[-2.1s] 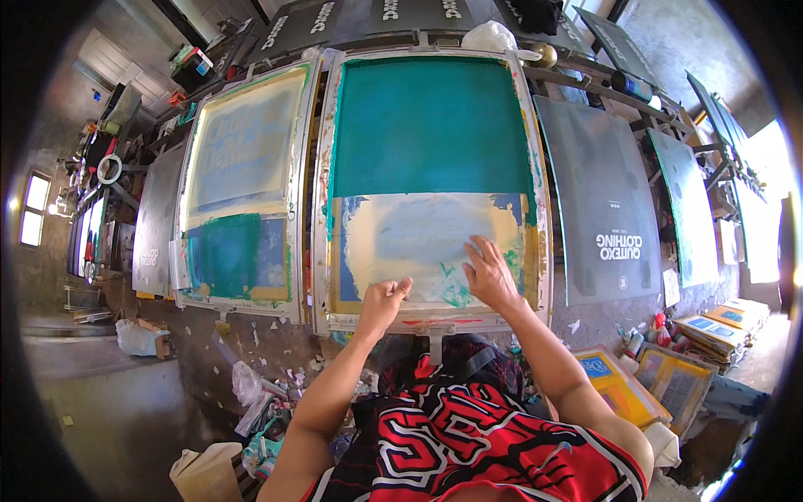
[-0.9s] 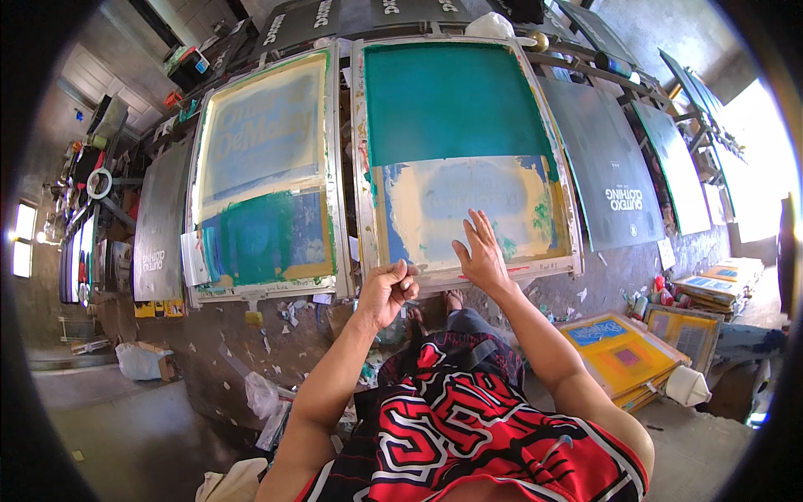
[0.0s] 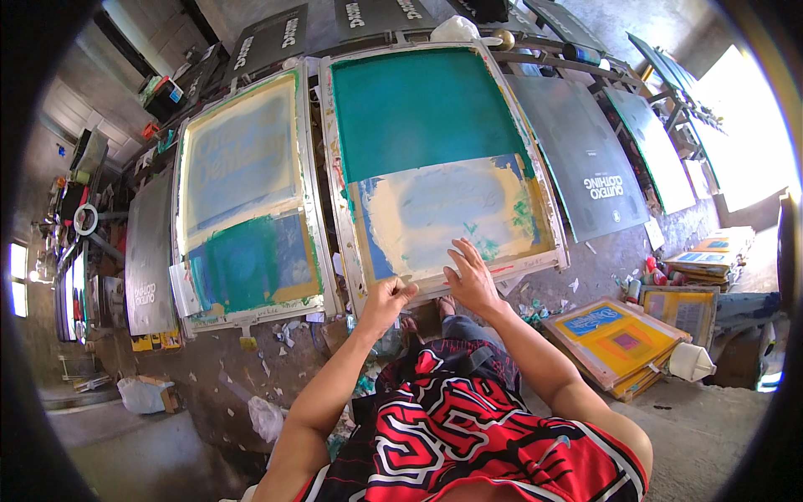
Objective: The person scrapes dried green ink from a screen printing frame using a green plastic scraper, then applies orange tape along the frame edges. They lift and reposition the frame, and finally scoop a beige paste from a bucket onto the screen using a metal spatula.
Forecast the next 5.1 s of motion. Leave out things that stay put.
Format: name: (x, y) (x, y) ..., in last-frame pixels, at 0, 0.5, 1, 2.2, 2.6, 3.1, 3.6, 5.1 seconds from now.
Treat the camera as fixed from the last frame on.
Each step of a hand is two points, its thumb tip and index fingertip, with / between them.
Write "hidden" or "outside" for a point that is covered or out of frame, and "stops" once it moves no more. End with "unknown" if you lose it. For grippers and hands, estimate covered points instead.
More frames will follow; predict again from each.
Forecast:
green and cream screen printing frame: (435, 163) (435, 163) (434, 161) (482, 62) (478, 73) (481, 78) (489, 91) (433, 153)
left hand: (416, 287)/(404, 298) (386, 257)/(369, 258) (357, 239)/(337, 241) (392, 195)/(372, 190) (394, 204)/(375, 200) (385, 204)/(365, 206) (380, 206)/(363, 206) (353, 220)/(343, 226)
right hand: (448, 271)/(451, 251) (513, 230)/(520, 213) (551, 215)/(555, 225) (471, 235)/(461, 193) (466, 217)/(463, 169) (534, 219)/(530, 211) (588, 228)/(585, 223) (549, 199)/(548, 216)

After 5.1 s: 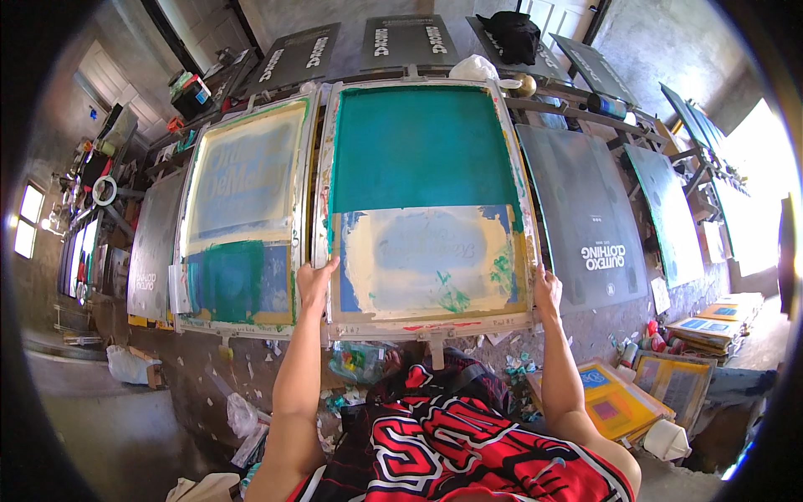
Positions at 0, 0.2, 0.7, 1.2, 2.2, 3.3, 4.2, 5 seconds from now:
green and cream screen printing frame: (427, 203) (427, 202) (422, 203) (416, 202) (416, 202) (416, 202) (390, 162) (124, 261)
left hand: (337, 260)/(329, 262) (339, 259)/(325, 265) (338, 277)/(331, 268) (383, 310)/(363, 306) (219, 369)/(195, 338) (333, 315)/(317, 296) (311, 275)/(303, 279) (140, 346)/(142, 342)
right hand: (540, 264)/(538, 280) (540, 262)/(537, 278) (518, 257)/(521, 240) (417, 291)/(412, 280) (216, 361)/(222, 345) (441, 285)/(448, 279) (425, 324)/(424, 323) (176, 357)/(183, 348)

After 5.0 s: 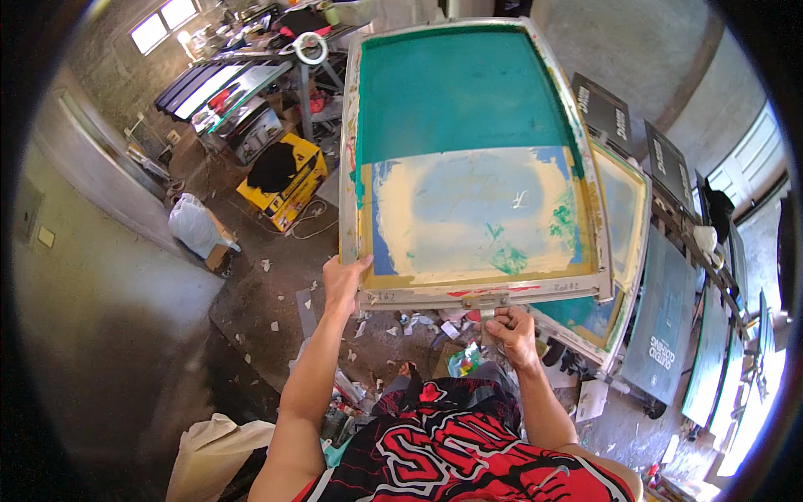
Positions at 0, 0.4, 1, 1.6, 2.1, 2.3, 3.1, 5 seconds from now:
green and cream screen printing frame: (467, 153) (383, 179) (413, 153) (431, 150) (439, 154) stops
left hand: (372, 257)/(366, 252) (307, 275)/(306, 272) (321, 196)/(319, 195) (336, 174)/(332, 175) (338, 173)/(333, 160) (344, 197)/(350, 181) (353, 395)/(358, 403) (329, 186)/(340, 195)
right hand: (490, 322)/(490, 312) (402, 319)/(407, 312) (363, 267)/(364, 265) (363, 245)/(368, 244) (372, 256)/(381, 255) (354, 278)/(370, 279) (345, 394)/(353, 398) (306, 299)/(303, 297)

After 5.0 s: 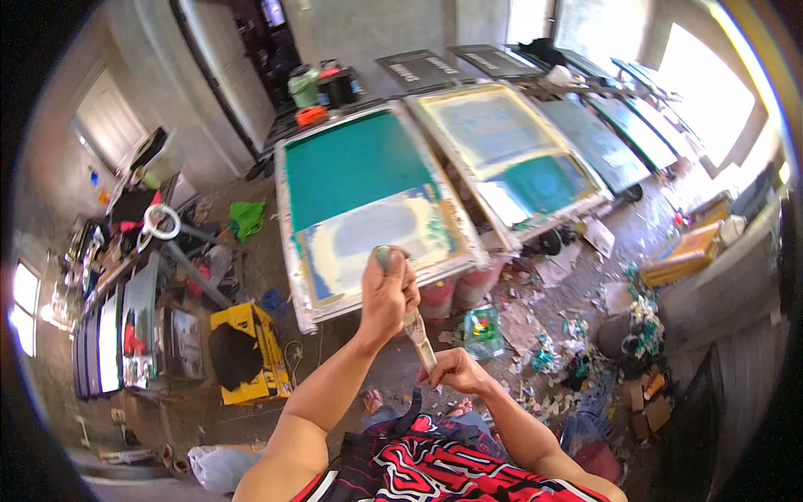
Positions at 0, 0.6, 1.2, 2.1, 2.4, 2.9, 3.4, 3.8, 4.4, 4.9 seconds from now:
long paint-stained spatula: (417, 333) (222, 312) (259, 277) (338, 291) (338, 305) stops
orange tape dispenser: (311, 114) (311, 114) (311, 114) (311, 114) (311, 114) (312, 112) (314, 105) (310, 137) (290, 204) (284, 218)
left hand: (395, 252)/(406, 254) (161, 264)/(172, 270) (245, 250)/(245, 249) (288, 182)/(291, 177) (290, 159)/(293, 156) (305, 125)/(308, 119) (309, 116)/(309, 114) (303, 148)/(307, 146) (305, 179)/(321, 187) (300, 201)/(318, 196)
right hand: (438, 385)/(436, 386) (260, 345)/(252, 327) (265, 281)/(268, 277) (327, 311)/(334, 291) (307, 246)/(311, 231) (294, 179)/(297, 170) (290, 168)/(293, 160) (292, 155)/(306, 153) (282, 214)/(299, 219) (275, 230)/(289, 237)

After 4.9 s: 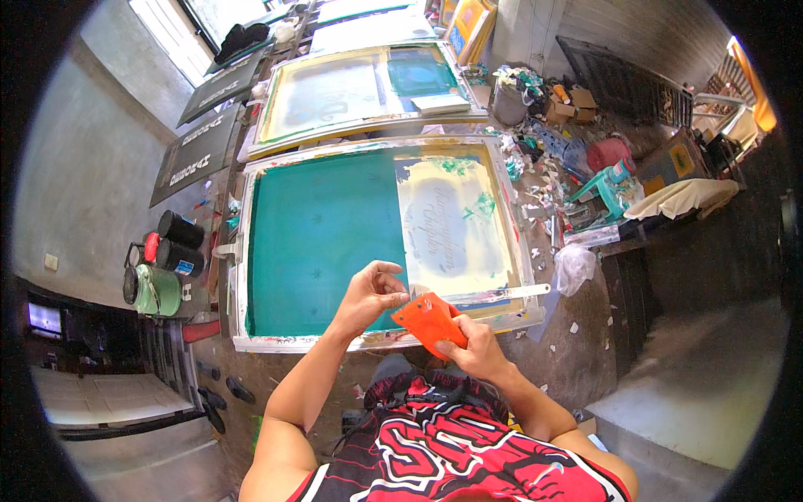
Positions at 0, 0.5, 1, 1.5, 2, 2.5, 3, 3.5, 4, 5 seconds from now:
orange tape dispenser: (430, 323) (393, 253) (406, 361) (403, 344) (403, 336) stops
left hand: (408, 295)/(402, 269) (384, 185)/(380, 158) (380, 157)/(376, 141) (387, 163)/(384, 135) (387, 165)/(385, 135) stops
right hand: (436, 344)/(446, 325) (394, 272)/(405, 273) (411, 379)/(418, 380) (398, 365)/(413, 363) (399, 348)/(410, 354) stops

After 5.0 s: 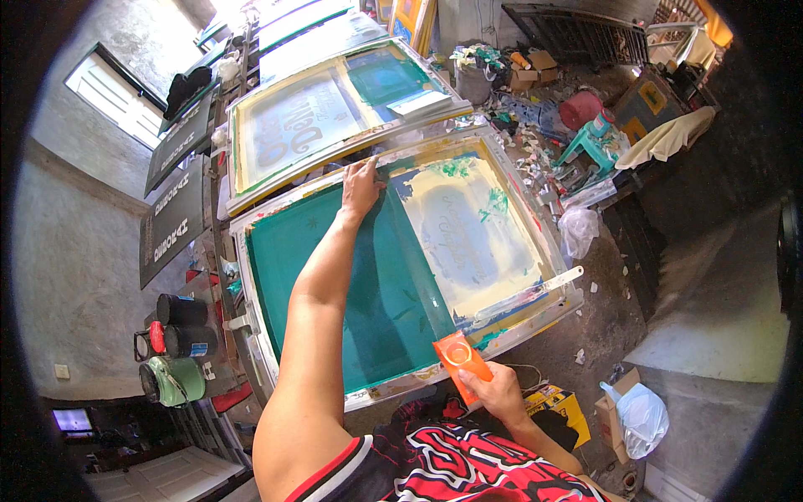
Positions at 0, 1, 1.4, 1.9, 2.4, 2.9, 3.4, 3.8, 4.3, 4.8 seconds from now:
left hand: (382, 184)/(377, 156) (385, 210)/(387, 193) (371, 207)/(388, 183) (368, 211)/(390, 183) (377, 193)/(385, 180) (365, 209)/(385, 187) (368, 193)/(378, 178) (380, 191)/(399, 174) (377, 186)/(387, 184) (363, 178)/(379, 167)
right hand: (461, 373)/(468, 379) (462, 375)/(470, 379) (459, 412)/(475, 388) (467, 399)/(479, 385) (462, 401)/(477, 384) (462, 389)/(475, 385) (454, 411)/(472, 393) (455, 415)/(473, 397) (460, 409)/(478, 396) (472, 398)/(481, 385)

